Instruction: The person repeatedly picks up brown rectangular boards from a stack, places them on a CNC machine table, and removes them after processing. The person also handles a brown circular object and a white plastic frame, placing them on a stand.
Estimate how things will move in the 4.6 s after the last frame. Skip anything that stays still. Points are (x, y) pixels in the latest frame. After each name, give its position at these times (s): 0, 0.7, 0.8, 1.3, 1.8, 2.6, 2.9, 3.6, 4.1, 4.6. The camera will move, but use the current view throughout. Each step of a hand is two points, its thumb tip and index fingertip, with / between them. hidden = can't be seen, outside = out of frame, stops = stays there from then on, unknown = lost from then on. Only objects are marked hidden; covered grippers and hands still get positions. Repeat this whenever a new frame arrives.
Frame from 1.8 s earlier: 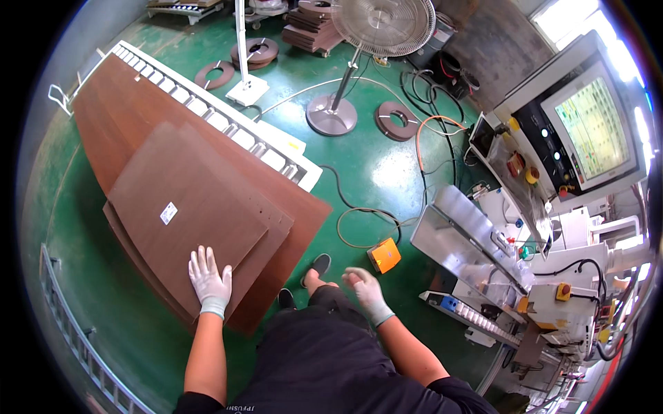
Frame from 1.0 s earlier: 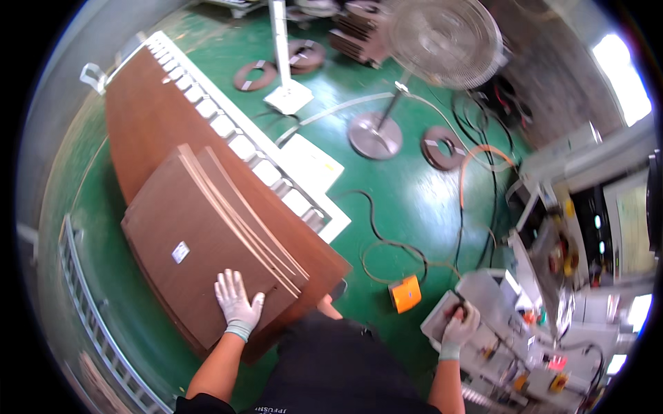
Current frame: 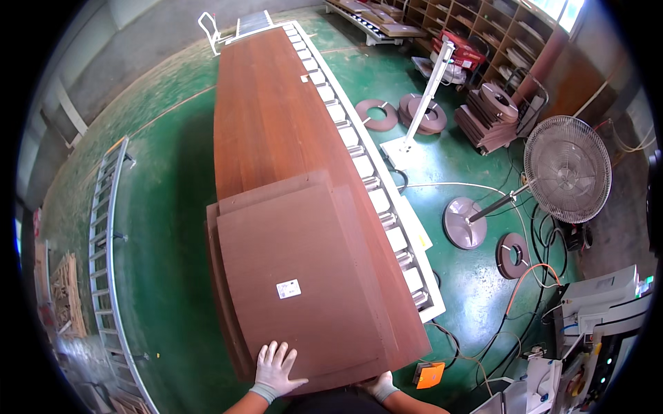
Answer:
long reddish-brown wood panel: (285, 181) (311, 150) (324, 151) (357, 188) (357, 188) hidden hidden hidden hidden hidden
stack of brown rectangular boards: (295, 285) (293, 249) (297, 249) (346, 259) hidden hidden hidden hidden hidden hidden
left hand: (306, 382)/(292, 354) (281, 335)/(270, 299) (277, 333)/(269, 296) (344, 317)/(335, 287) (417, 294)/(418, 278) (481, 216)/(477, 219) (492, 234)/(485, 238) (539, 264)/(533, 263) (507, 266)/(504, 258) (511, 263)/(504, 258)
right hand: (370, 366)/(356, 358) (354, 330)/(343, 329) (359, 332)/(350, 331) (493, 364)/(493, 357) (523, 364)/(526, 359) (521, 298)/(518, 295) (538, 280)/(532, 283) (538, 288)/(538, 292) stops

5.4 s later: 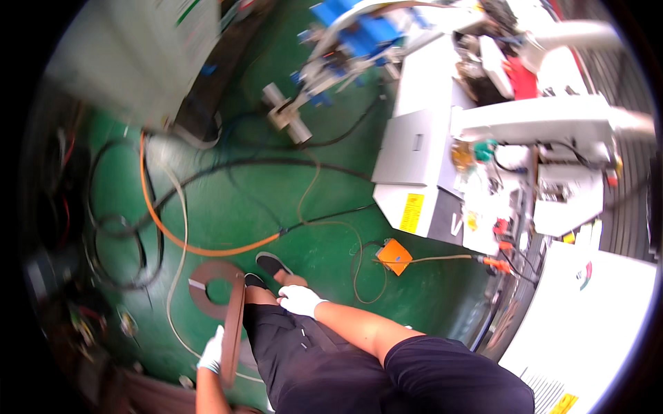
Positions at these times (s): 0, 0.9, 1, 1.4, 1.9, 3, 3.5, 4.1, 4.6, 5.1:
brown edge-banding roll: (234, 326) (205, 169) (249, 152) (422, 139) (439, 151) (465, 188) (489, 180) (449, 258) (409, 315) (391, 338)
left hand: (219, 325)/(231, 338) (212, 162)/(223, 157) (256, 138)/(259, 149) (438, 138)/(413, 142) (465, 169)/(447, 161) (476, 173)/(476, 190) (493, 220)/(478, 229) (428, 317)/(413, 306) (418, 320)/(403, 307) (414, 340)/(399, 327)
right hand: (281, 298)/(285, 295) (362, 239)/(357, 242) (375, 245)/(368, 248) (465, 207)/(459, 206) (450, 174)/(437, 172) (471, 204)/(466, 208) (286, 258)/(274, 254) (360, 378)/(362, 373) (473, 385)/(474, 383) (478, 377)/(480, 372)

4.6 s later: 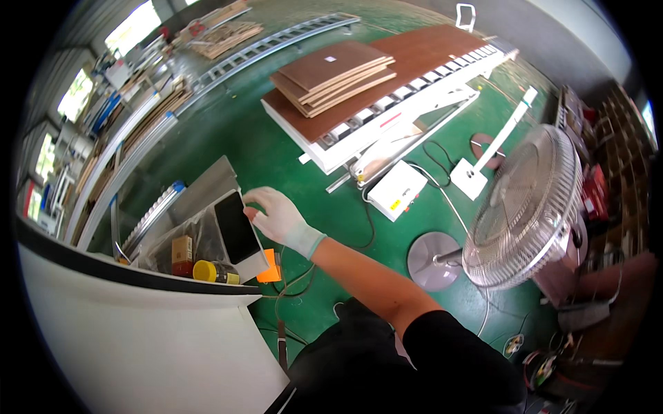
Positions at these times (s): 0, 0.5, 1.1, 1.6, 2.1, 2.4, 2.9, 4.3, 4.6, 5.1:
brown edge-banding roll: (282, 347) (308, 358) (345, 371) hidden hidden hidden hidden (393, 391) (392, 404) outside
flat metal blade: hidden hidden hidden hidden (166, 251) (166, 251) (185, 246) (280, 409) (275, 394) (298, 361)
left hand: (277, 350)/(284, 347) (291, 335)/(298, 336) (296, 328)/(303, 329) (276, 324)/(281, 321) (271, 310)/(279, 312) (268, 314)/(278, 317) (253, 331)/(264, 334) (386, 396)/(390, 386) (395, 408)/(399, 399) outside
right hand: (252, 210)/(249, 199) (241, 199)/(234, 197) (244, 187)/(240, 201) (241, 178)/(241, 191) (218, 200)/(210, 194) (197, 245)/(180, 238) (209, 249)/(204, 242) (284, 397)/(282, 400) (291, 389)/(289, 391) (301, 353)/(315, 349)

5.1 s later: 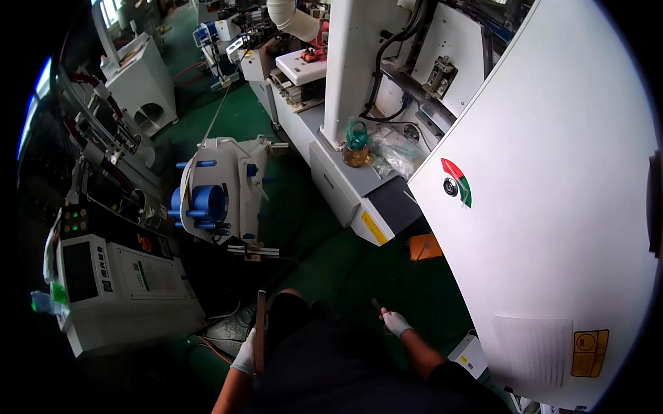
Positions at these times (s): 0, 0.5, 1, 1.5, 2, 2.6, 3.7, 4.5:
brown edge-banding roll: (260, 331) (325, 203) (362, 169) (371, 156) (363, 152) (369, 150) (369, 159) (369, 166)
flat metal blade: (378, 309) (372, 301) (366, 258) (379, 213) (363, 157) (364, 156) (374, 152) (375, 197)
left hand: (255, 327)/(266, 334) (321, 190)/(326, 209) (361, 161)/(363, 175) (373, 161)/(376, 146) (344, 154)/(352, 153) (357, 140)/(358, 156) (360, 146)/(361, 161) (355, 158)/(358, 167)
right hand: (382, 309)/(381, 319) (373, 302)/(366, 304) (363, 270)/(358, 273) (375, 224)/(370, 228) (350, 166)/(357, 174) (353, 162)/(355, 171) (362, 157)/(364, 162) (367, 200)/(364, 203)

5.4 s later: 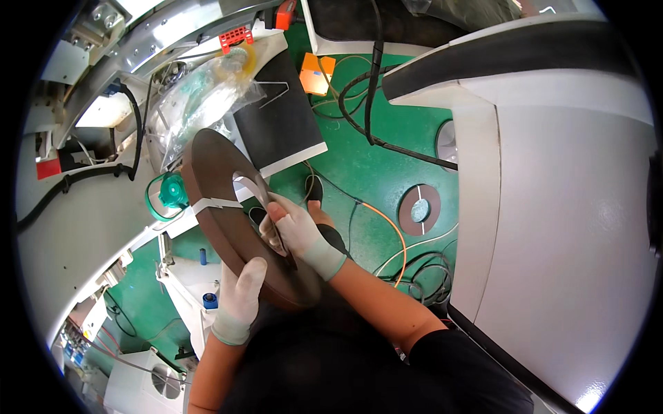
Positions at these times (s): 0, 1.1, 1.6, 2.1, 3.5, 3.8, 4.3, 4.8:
brown edge-banding roll: (251, 215) (222, 213) (222, 212) (229, 212) (246, 216) stops
flat metal blade: (268, 205) (228, 215) (230, 204) (238, 202) (255, 188) (257, 212) (252, 206) (271, 195)
left hand: (255, 263)/(254, 241) (196, 239)/(211, 218) (203, 239)/(215, 213) (221, 239)/(228, 213) (253, 249)/(247, 205) (253, 248)/(248, 205) (242, 245)/(246, 210) (255, 248)/(249, 202)
right hand: (266, 205)/(258, 196) (228, 235)/(231, 210) (229, 222)/(239, 196) (239, 219)/(248, 194) (259, 198)/(265, 172) (259, 227)/(264, 197) (252, 220)/(272, 178) (277, 174)/(284, 157)

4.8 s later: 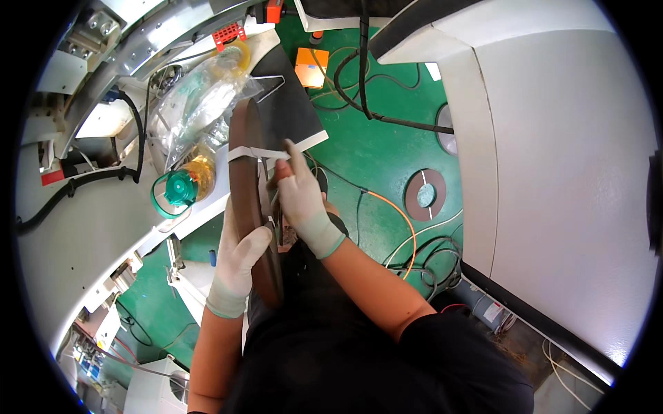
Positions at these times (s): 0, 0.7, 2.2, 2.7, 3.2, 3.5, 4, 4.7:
brown edge-banding roll: (255, 201) (198, 183) (185, 179) (183, 181) (185, 185) (185, 185) (185, 185) (204, 189)
flat metal blade: (276, 181) (313, 214) (257, 190) (240, 181) (250, 182) (239, 180) (263, 170) (238, 140)
left hand: (262, 231)/(254, 188) (177, 206)/(190, 183) (137, 188)/(157, 170) (136, 190)/(155, 173) (130, 196)/(148, 178) (132, 202)/(149, 183) (134, 201)/(155, 181) (190, 225)/(195, 195)
right hand: (280, 159)/(286, 143) (318, 201)/(311, 202) (282, 202)/(279, 191) (267, 202)/(266, 189) (278, 202)/(273, 188) (268, 201)/(264, 187) (283, 186)/(288, 169) (240, 192)/(246, 182)

